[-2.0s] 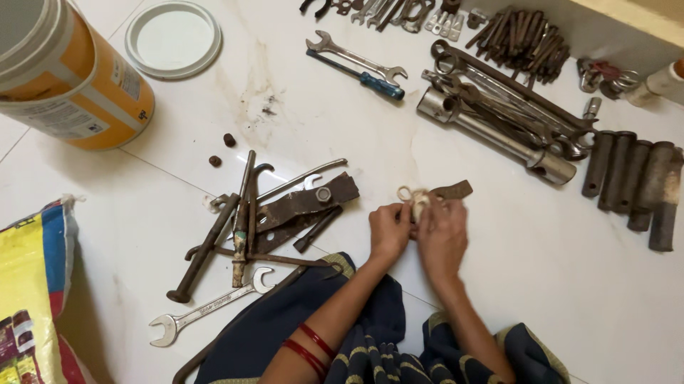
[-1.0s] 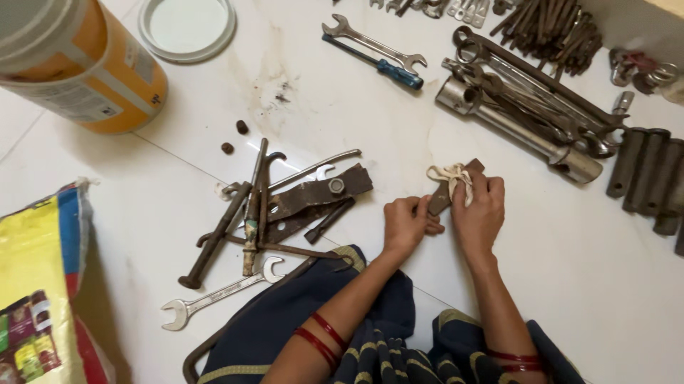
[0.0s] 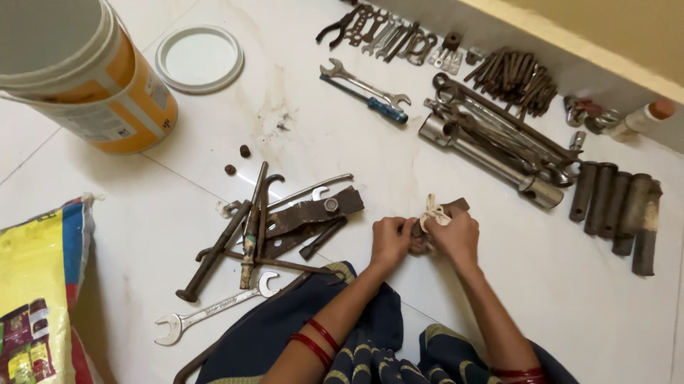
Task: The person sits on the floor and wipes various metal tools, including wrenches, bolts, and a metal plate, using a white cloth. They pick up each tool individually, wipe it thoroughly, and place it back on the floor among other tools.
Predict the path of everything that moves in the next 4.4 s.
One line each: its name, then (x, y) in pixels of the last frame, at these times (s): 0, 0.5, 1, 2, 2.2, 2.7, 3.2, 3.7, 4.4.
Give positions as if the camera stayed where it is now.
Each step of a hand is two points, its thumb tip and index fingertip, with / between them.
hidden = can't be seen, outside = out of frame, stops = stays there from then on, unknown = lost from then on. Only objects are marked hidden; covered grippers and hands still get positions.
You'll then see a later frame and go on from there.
white cloth: (434, 212) (438, 225) (481, 212) (483, 217) stops
flat rusty metal plate with a center hole: (439, 217) (440, 218) (440, 211) (502, 216) (474, 167) (389, 80) (367, 78) (369, 67) (369, 67)
left hand: (414, 218)/(412, 229) (417, 220)/(418, 231) (423, 216)/(422, 220) (479, 228)/(469, 213) (450, 188)/(439, 175) (372, 121)/(363, 116) (344, 113)/(336, 109) (326, 102)/(335, 115) (307, 176)/(310, 171)
right hand: (429, 219)/(440, 213) (440, 226)/(447, 214) (474, 226)/(495, 207) (502, 218)/(503, 216) (480, 172)/(484, 169) (394, 80)/(398, 72) (372, 78)/(373, 67) (369, 68)/(365, 53) (386, 187)/(379, 175)

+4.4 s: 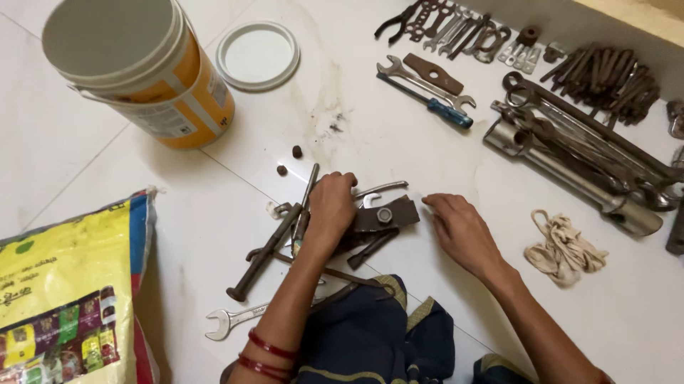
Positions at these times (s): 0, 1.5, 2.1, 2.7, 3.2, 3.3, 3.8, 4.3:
white cloth: (562, 249) (562, 249) (548, 237) (509, 218) (504, 209) (512, 210) (511, 216) (473, 230)
thin steel rod: (310, 186) (446, 160) (493, 235) (480, 239) (484, 231) (489, 229) stops
left hand: (348, 192)/(352, 187) (434, 151)/(436, 186) (471, 254)/(481, 245) (459, 247)/(470, 249) (462, 242)/(469, 239) (463, 243)/(469, 237) (465, 247)/(470, 237) (449, 235)/(460, 227)
right hand: (433, 216)/(427, 200) (440, 207)/(434, 195) (559, 242)/(557, 228) (516, 225)/(500, 212) (514, 223)/(500, 202) (525, 218)/(512, 199) (525, 234)/(509, 211) (479, 257)/(468, 229)

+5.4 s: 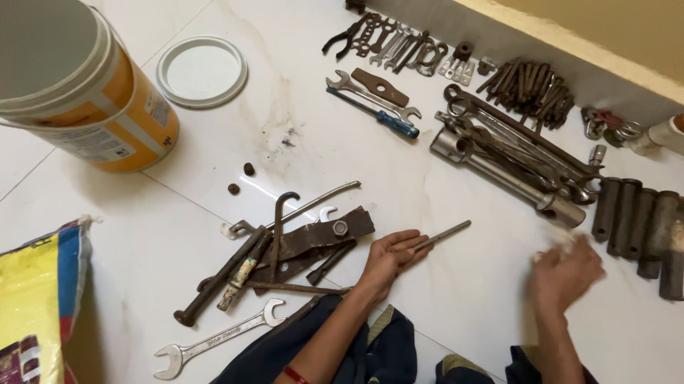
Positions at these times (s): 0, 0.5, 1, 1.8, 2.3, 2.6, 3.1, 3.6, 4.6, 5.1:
white cloth: (562, 245) (428, 172) (530, 255) (459, 209) (444, 220) (435, 215) (431, 226) (444, 206) (432, 231) (432, 231)
thin steel rod: (442, 236) (438, 203) (425, 190) (450, 225) (419, 210) (413, 202) (404, 194) (423, 198) (372, 118) (360, 114)
left hand: (412, 254)/(418, 235) (412, 226)/(422, 207) (411, 228)/(425, 215) (428, 232)/(428, 230) (427, 199)/(421, 199) (413, 191)/(410, 189) (388, 166)/(397, 159) (425, 181)/(426, 178) (344, 107)/(329, 106) (314, 128)/(313, 129)
right hand: (553, 250)/(573, 237) (419, 191)/(419, 170) (521, 269)/(530, 249) (461, 200)/(450, 201) (431, 216)/(427, 220) (427, 214)/(420, 220) (431, 213)/(417, 226) (436, 201)/(431, 195) (379, 123)/(385, 121) (368, 113)/(370, 107)

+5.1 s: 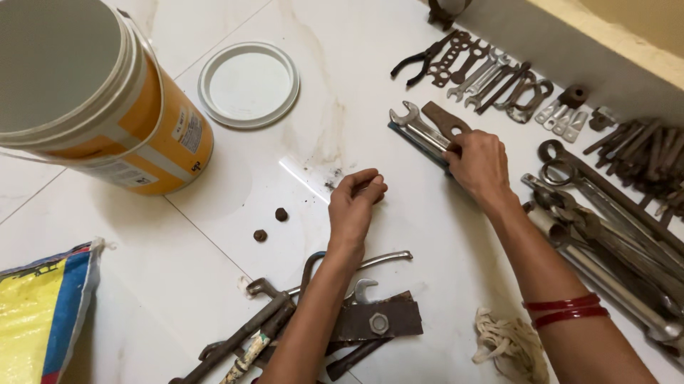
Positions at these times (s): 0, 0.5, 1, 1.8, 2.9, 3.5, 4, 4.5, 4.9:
white cloth: (509, 345) (509, 345) (509, 345) (508, 335) (565, 347) (607, 307) (543, 318) (562, 322) (555, 335)
long offset ring spanner: (361, 265) (361, 265) (333, 264) (470, 235) (569, 298) (549, 324) (535, 306) (560, 298) (544, 304)
left hand: (379, 179)/(376, 173) (378, 201)/(377, 193) (349, 267)/(357, 257) (485, 255)/(478, 257) (548, 352)/(560, 313) (638, 317)/(629, 315) (623, 321)/(615, 293) outside outside
right hand: (447, 155)/(451, 147) (435, 168)/(436, 166) (428, 281)/(428, 275) (491, 331)/(504, 305) (545, 335)/(562, 317) (595, 309)/(618, 289) (534, 327)/(550, 293) (526, 318)/(555, 284) (531, 325)/(536, 299)

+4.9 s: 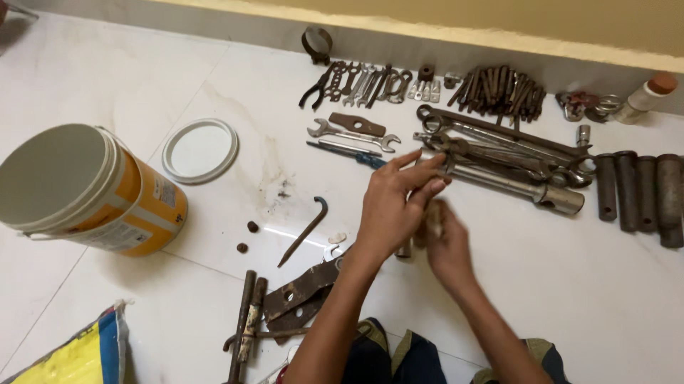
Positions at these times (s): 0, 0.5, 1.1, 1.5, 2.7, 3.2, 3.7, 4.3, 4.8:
white cloth: (431, 221) (409, 237) (414, 241) (412, 220) (410, 224) (415, 229) (476, 189) (456, 212) (482, 216)
long offset ring spanner: (423, 208) (416, 209) (419, 213) (411, 210) (408, 209) (380, 212) (414, 223) (404, 224) (416, 218)
left hand: (444, 179)/(447, 164) (426, 182)/(436, 176) (429, 184)/(435, 171) (419, 182)/(428, 171) (419, 180)/(427, 172) (351, 180)/(363, 185) (411, 226)/(381, 245) (402, 227)/(388, 239) (413, 220)/(395, 238)
right hand: (421, 226)/(417, 207) (402, 237)/(405, 218) (407, 238)/(408, 218) (403, 226)/(405, 200) (406, 214)/(402, 196) (413, 231)/(413, 221) (474, 175)/(488, 177) (458, 198)/(470, 206) (491, 186)/(474, 188)

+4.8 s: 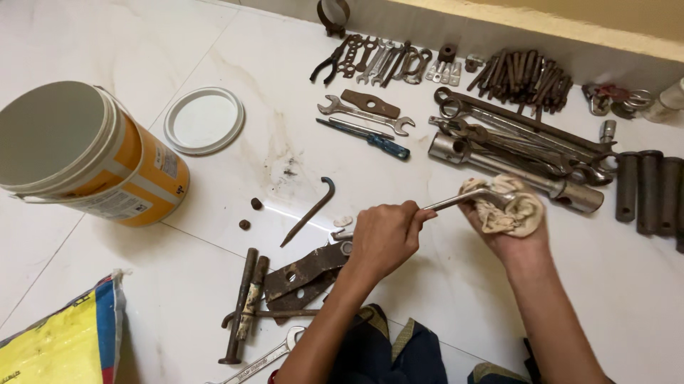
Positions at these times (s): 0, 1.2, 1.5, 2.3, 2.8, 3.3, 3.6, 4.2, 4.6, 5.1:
white cloth: (504, 211) (476, 207) (430, 213) (447, 207) (441, 204) (496, 210) (495, 187) (454, 206) (477, 201) (472, 200)
long offset ring spanner: (433, 208) (453, 212) (463, 215) (452, 215) (476, 213) (480, 208) (456, 202) (470, 213) (464, 211) (460, 212)
left hand: (432, 210)/(411, 228) (382, 170)/(382, 211) (402, 180)/(407, 219) (382, 177)/(388, 218) (405, 176)/(408, 218) (415, 170)/(419, 204) (373, 165)/(379, 207) (396, 177)/(401, 217) (380, 176)/(388, 217) (379, 177)/(383, 220)
right hand: (515, 180)/(496, 180) (467, 193)/(478, 209) (432, 201)/(437, 208) (450, 194)/(452, 203) (443, 194)/(448, 206) (428, 197)/(435, 204) (495, 178)/(499, 192) (450, 191)/(460, 204) (470, 182)/(481, 202) (470, 186)/(478, 204)

